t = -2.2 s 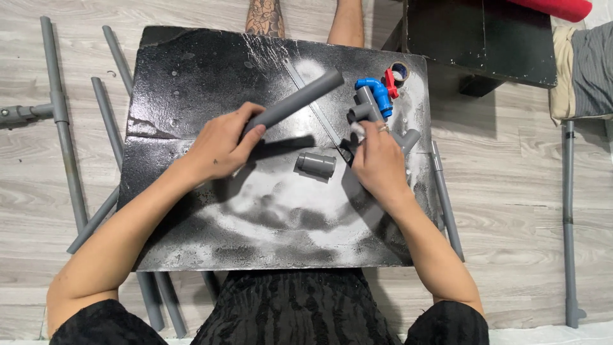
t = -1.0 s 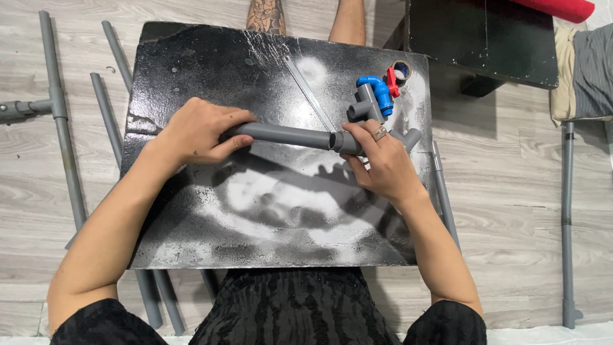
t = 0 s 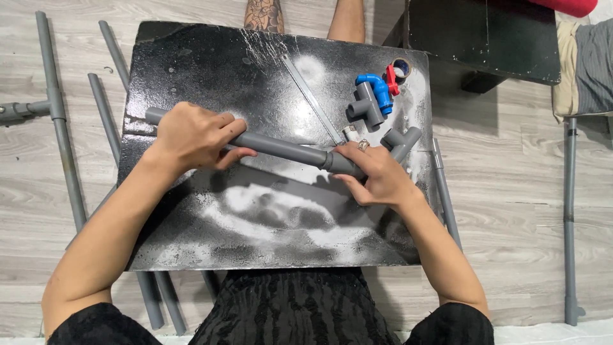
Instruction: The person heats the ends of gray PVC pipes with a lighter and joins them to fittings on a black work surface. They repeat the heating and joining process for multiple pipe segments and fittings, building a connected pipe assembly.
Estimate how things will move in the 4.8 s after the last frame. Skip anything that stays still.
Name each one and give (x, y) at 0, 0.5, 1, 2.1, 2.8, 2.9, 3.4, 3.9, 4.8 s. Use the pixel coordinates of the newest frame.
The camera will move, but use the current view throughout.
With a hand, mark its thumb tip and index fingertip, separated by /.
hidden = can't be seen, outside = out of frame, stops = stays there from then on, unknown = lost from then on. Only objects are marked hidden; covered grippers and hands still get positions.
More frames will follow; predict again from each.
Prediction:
gray PVC pipe: (239, 138) (244, 134) (238, 140) (236, 142) (241, 143) (241, 145) (234, 146) (231, 144) (223, 151)
left hand: (250, 144)/(230, 132) (257, 141)/(235, 126) (247, 149)/(225, 138) (246, 151)/(225, 136) (250, 149)/(232, 138) (250, 151)/(233, 141) (246, 155)/(220, 146) (245, 152)/(219, 138) (249, 156)/(218, 138)
right hand: (338, 173)/(334, 153) (343, 163)/(338, 159) (335, 174)/(334, 152) (332, 181)/(327, 157) (333, 169)/(334, 147) (334, 172)/(332, 153) (332, 170)/(327, 154) (331, 184)/(324, 162) (333, 179)/(327, 175)

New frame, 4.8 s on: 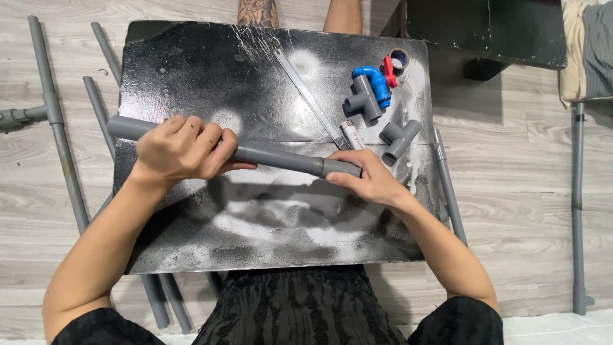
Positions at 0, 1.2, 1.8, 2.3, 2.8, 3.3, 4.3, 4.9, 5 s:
gray PVC pipe: (218, 149) (223, 156) (227, 153) (231, 180) (231, 174) (244, 153) (228, 167) stops
gray PVC coupling: (342, 170) (343, 172) (337, 160) (340, 175) (347, 178) (354, 156) (344, 179) stops
left hand: (245, 153)/(213, 136) (267, 165)/(241, 146) (258, 164)/(251, 142) (257, 192)/(252, 174) (258, 155)/(253, 166) (275, 164)/(269, 144) (257, 163)/(254, 160) stops
right hand: (331, 175)/(325, 171) (329, 181)/(325, 160) (329, 168)/(325, 142) (334, 154)/(339, 161) (338, 175)/(344, 173) (338, 159)/(342, 143) (335, 177)/(335, 169) (326, 180)/(329, 172) (325, 182)/(328, 173)

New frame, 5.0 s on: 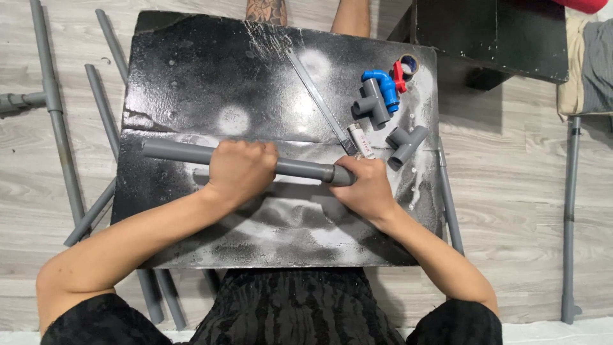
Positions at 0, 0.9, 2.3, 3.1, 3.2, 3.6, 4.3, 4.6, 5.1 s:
gray PVC pipe: (235, 159) (235, 156) (235, 166) (243, 125) (251, 128) (247, 127) (238, 151) stops
gray PVC coupling: (349, 176) (339, 159) (347, 175) (342, 142) (350, 140) (351, 146) (347, 171) (348, 175) (348, 177)
left hand: (260, 156)/(260, 154) (263, 170)/(261, 158) (268, 167)/(263, 163) (279, 142)/(271, 119) (269, 138)/(271, 100) (277, 137)/(265, 119) (283, 167)/(262, 146) (286, 171)/(261, 150) (287, 174)/(262, 155)
right hand: (330, 181)/(333, 172) (344, 149)/(336, 136) (334, 179)/(340, 171) (339, 145)/(343, 125) (354, 138)/(352, 129) (352, 146)/(350, 134) (339, 166)/(344, 163) (340, 172)/(344, 169) (340, 173)/(344, 169)

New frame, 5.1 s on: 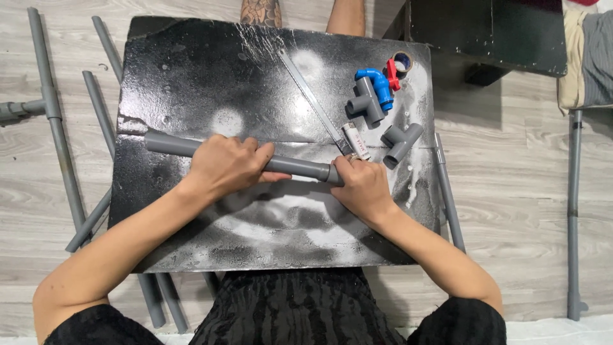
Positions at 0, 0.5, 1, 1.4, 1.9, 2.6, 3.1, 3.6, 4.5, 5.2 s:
gray PVC pipe: (235, 157) (234, 151) (243, 135) (237, 140) (238, 137) (236, 140) (237, 138) (218, 133) (220, 134) (230, 136)
gray PVC coupling: (344, 176) (345, 165) (349, 155) (346, 156) (348, 152) (335, 130) (337, 131) (316, 122) (311, 106) (318, 96)
hacksaw blade with black handle: (315, 104) (315, 104) (315, 104) (315, 104) (315, 104) (315, 104) (315, 104) (315, 104) (344, 86) (310, 117)
left hand: (282, 175)/(257, 156) (287, 168)/(275, 146) (264, 143)/(270, 123) (262, 146)/(275, 123) (266, 143)/(267, 123) (252, 150)/(251, 126) (263, 143)/(256, 128) (251, 138)/(239, 121) (251, 132)/(243, 116) (263, 128)/(258, 113)
right hand: (336, 173)/(340, 168) (336, 173)/(337, 155) (326, 161)/(332, 141) (326, 163)/(329, 141) (328, 160)/(336, 125) (344, 140)/(357, 107) (348, 137)/(353, 112) (372, 136)/(367, 128) (369, 147)/(371, 135) (341, 167)/(344, 170)

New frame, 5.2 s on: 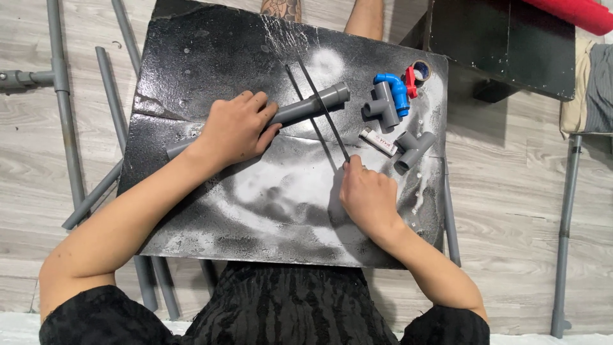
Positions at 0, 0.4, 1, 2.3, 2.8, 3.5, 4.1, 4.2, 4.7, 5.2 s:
gray PVC pipe: (243, 127) (245, 128) (219, 119) (269, 122) (276, 129) (279, 134) (280, 123) (279, 128) (283, 135) (285, 139)
gray PVC coupling: (334, 96) (334, 95) (320, 103) (380, 79) (380, 75) (386, 90) (396, 98) (394, 93) (399, 87) (406, 92)
hacksaw blade with black handle: (326, 115) (351, 90) (347, 121) stops
white lighter: (378, 142) (378, 142) (379, 141) (372, 136) (381, 144) (377, 154) (377, 151) (376, 150) (385, 149) (390, 147)
left hand: (276, 122)/(272, 107) (276, 124)/(270, 109) (257, 120)/(248, 106) (286, 123)/(288, 103) (288, 129)/(288, 115) (288, 141)/(294, 116) (287, 129)/(297, 107) (288, 134)/(297, 113) (288, 139)/(293, 122) (295, 146)/(301, 124)
right hand: (351, 168)/(353, 171) (365, 152)/(370, 148) (380, 153)/(381, 136) (359, 138)/(356, 142) (387, 129)/(363, 155) (379, 134)/(363, 161) (371, 135)/(359, 161) (375, 136)/(360, 160) (384, 133)/(372, 159) (386, 130)/(377, 156)

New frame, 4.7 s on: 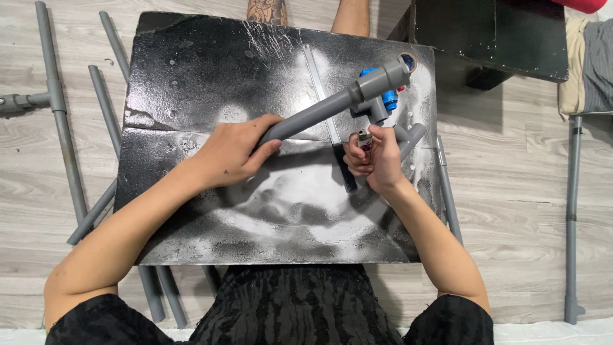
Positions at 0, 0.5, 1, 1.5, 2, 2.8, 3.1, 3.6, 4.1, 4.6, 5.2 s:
gray PVC pipe: (271, 137) (274, 141) (273, 144) (277, 144) (279, 147) (278, 147) (279, 146) (280, 148) (277, 146) (279, 146) (284, 148)
gray PVC coupling: (383, 80) (390, 85) (389, 84) (396, 92) (401, 96) (398, 88) (405, 88) (405, 92) (402, 81) (407, 77) (414, 93)
left hand: (276, 140)/(281, 123) (284, 147)/(289, 125) (280, 152)/(287, 128) (280, 151)/(290, 124) (281, 157)/(282, 132) (283, 158)/(284, 134) (285, 149)/(292, 131) (285, 160)/(288, 138) (285, 161)/(288, 133) (281, 145)/(297, 131) (281, 149)/(291, 139)
right hand: (374, 128)/(365, 154) (376, 125)/(369, 151) (377, 119)/(370, 149) (380, 123)/(372, 151) (382, 125)/(373, 148) stops

